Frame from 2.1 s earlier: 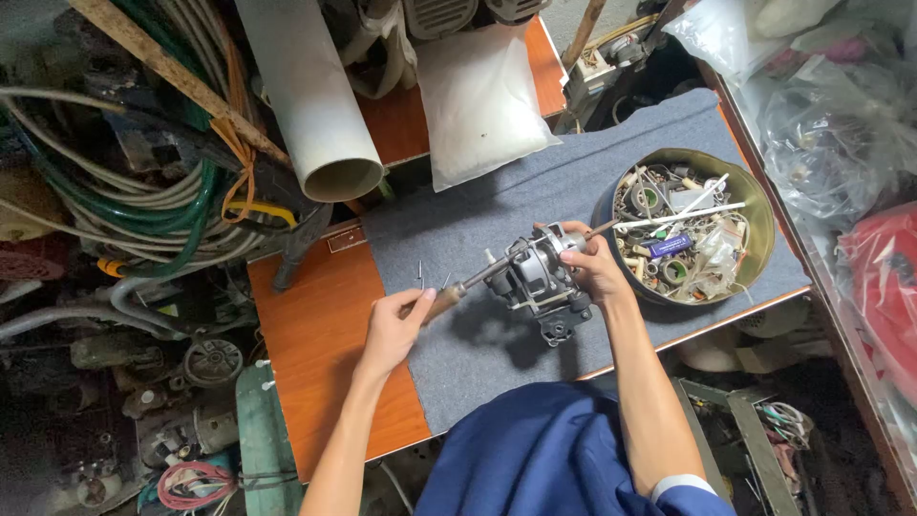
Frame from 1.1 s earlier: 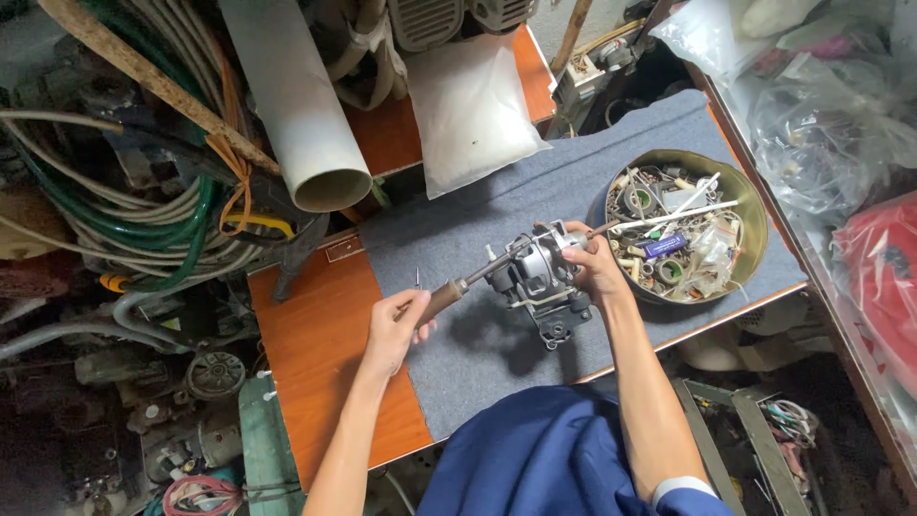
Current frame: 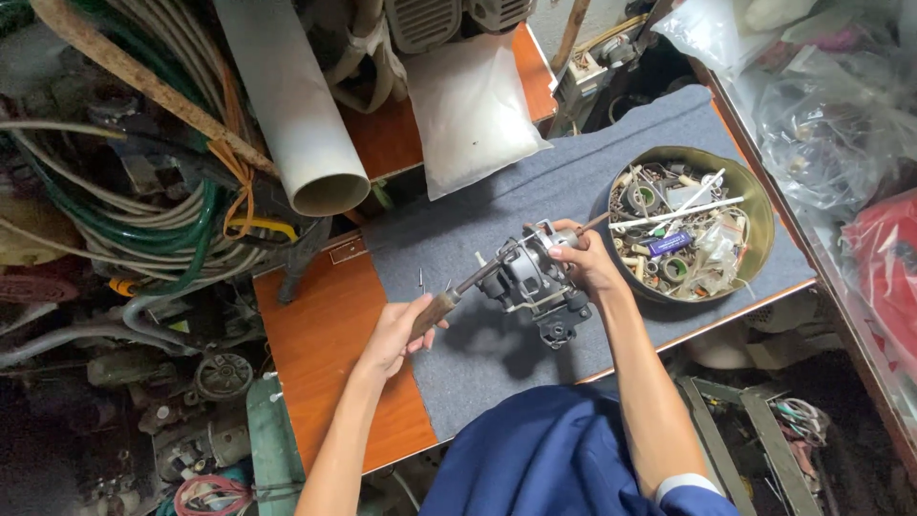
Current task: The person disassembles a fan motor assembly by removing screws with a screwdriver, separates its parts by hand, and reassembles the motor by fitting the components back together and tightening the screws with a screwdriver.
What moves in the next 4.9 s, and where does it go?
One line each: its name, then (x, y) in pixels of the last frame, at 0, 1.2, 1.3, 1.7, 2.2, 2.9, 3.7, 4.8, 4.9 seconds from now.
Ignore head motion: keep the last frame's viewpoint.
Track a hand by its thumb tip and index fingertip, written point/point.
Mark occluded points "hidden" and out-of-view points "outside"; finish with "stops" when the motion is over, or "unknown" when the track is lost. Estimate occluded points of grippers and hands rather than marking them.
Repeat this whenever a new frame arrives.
wooden-handled screwdriver: (449, 298) (459, 275) (463, 277) (454, 278) (466, 282) (447, 280) (466, 289) (459, 293) (457, 291)
left hand: (428, 297)/(443, 324) (447, 298)/(439, 278) (444, 297)/(442, 273) (430, 269)/(444, 288) (447, 305)/(450, 273) (412, 284)/(428, 298) (437, 320)/(444, 285) (441, 307)/(442, 284) (442, 311)/(440, 283)
right hand: (553, 252)/(545, 234) (573, 237)/(552, 231) (571, 239)/(553, 233) (568, 247)/(556, 237) (577, 240)/(554, 237) (567, 246)/(546, 238) stops

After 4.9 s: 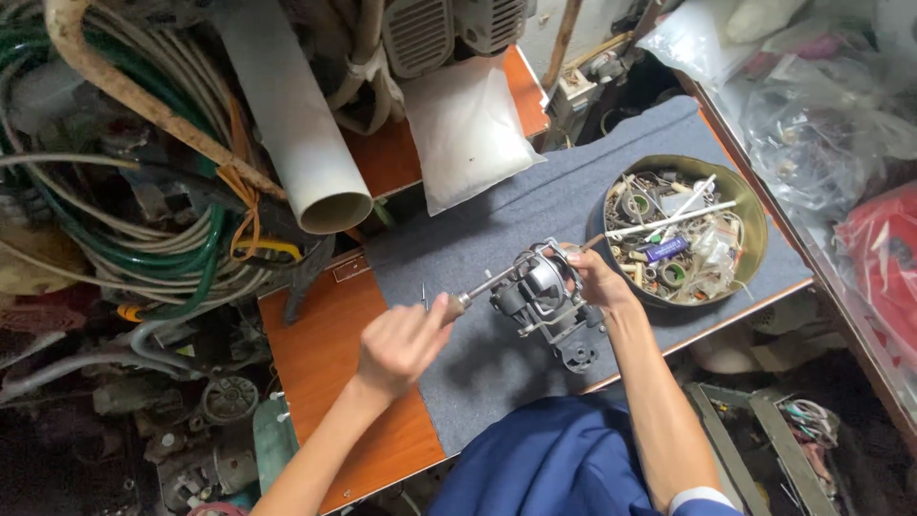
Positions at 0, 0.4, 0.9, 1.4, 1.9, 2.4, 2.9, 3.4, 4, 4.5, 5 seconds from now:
wooden-handled screwdriver: (458, 302) (468, 324) (477, 306) (481, 301) (509, 282) (514, 302) (513, 326) (518, 322) (522, 289) (527, 291) (556, 273)
left hand: (445, 322)/(442, 295) (445, 318)/(456, 337) (462, 319)/(454, 298) (464, 327)/(460, 313) (481, 323)/(477, 319) (485, 329)/(481, 321) (488, 330)/(483, 322) (490, 326)/(508, 349) (502, 328)/(491, 305) (486, 320)/(504, 330) (497, 326)/(498, 301)
right hand: (571, 258)/(550, 255) (577, 267)/(564, 244) (557, 269)/(552, 260) (540, 278)/(558, 259) (560, 257)/(568, 261) (559, 254)/(567, 260) (556, 252)/(561, 261) (558, 252)/(561, 261) (562, 253)/(566, 259) stops

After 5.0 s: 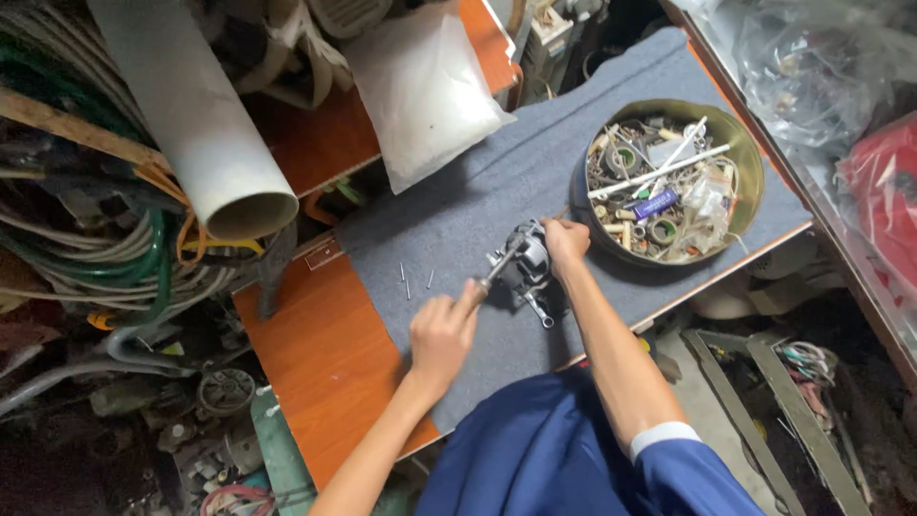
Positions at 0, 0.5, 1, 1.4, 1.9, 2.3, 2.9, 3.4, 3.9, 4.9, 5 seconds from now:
wooden-handled screwdriver: (477, 290) (476, 289) (485, 286) (474, 285) (483, 288) (425, 261) (438, 267) stops
left hand: (474, 309)/(473, 283) (447, 297)/(466, 304) (473, 319)/(472, 293) (442, 289)/(450, 285) (469, 317)/(470, 291) (428, 285)/(415, 276) (442, 279)/(429, 269) (467, 283)/(463, 281) (497, 272)/(494, 270) (499, 273)/(509, 265) (501, 274)/(510, 268)
right hand: (545, 219)/(553, 223) (543, 220)/(550, 224) (542, 221)/(547, 228) (542, 221)/(550, 224) (543, 223)/(547, 232) (546, 220)/(551, 229) (553, 219)/(553, 224) (522, 236)/(544, 237) (517, 222)/(538, 239) (518, 223)/(546, 234) (519, 222)/(545, 232)

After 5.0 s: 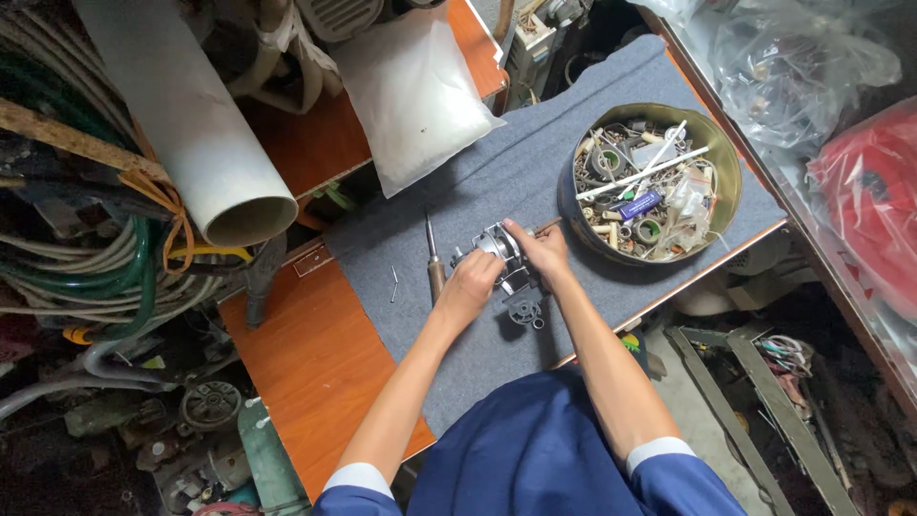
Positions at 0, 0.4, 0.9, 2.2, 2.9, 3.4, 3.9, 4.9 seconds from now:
wooden-handled screwdriver: (436, 265) (436, 265) (436, 265) (436, 265) (428, 270) (426, 309) (437, 299) (444, 296)
left hand: (491, 275)/(499, 268) (494, 274)/(510, 261) (497, 275)/(513, 257) (501, 265)/(506, 246) (444, 280)/(424, 277) (427, 323)/(426, 300) (438, 308)/(438, 291) (447, 309)/(440, 290)
right hand: (506, 224)/(532, 233) (507, 225)/(533, 235) (509, 223)/(531, 234) (516, 218)/(530, 237) (514, 216)/(526, 235) (521, 214)/(527, 233) stops

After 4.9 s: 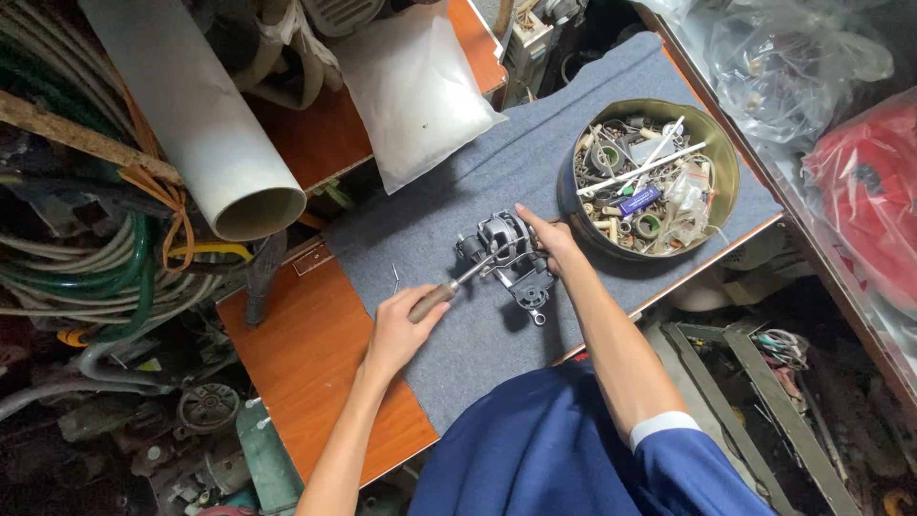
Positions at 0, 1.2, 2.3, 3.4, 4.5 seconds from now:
wooden-handled screwdriver: (446, 291) (444, 323) (433, 330) stops
left hand: (447, 306)/(439, 287) (441, 327)/(436, 323) (523, 277)/(516, 270) (516, 279)/(512, 263) (501, 269)/(493, 274)
right hand: (519, 209)/(521, 228) (530, 266)/(531, 230) (526, 271)/(525, 250) (520, 270)/(519, 251) (524, 260)/(518, 249)

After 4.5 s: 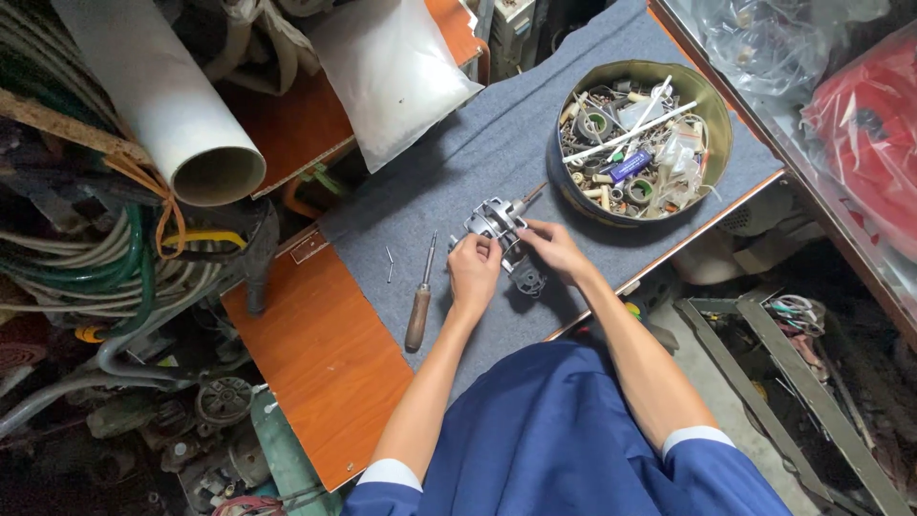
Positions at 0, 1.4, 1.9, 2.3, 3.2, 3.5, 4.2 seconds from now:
left hand: (496, 241)/(488, 246) (496, 208)/(498, 191) (490, 209)/(502, 201) (485, 210)/(502, 199) (482, 213)/(471, 195) (491, 200)/(489, 188) (468, 207)/(461, 215)
right hand: (520, 233)/(515, 223) (524, 208)/(516, 214) (525, 207)/(515, 211) (525, 206)/(513, 211) (524, 207)/(516, 214) (528, 207)/(519, 214) (529, 215)/(522, 227)

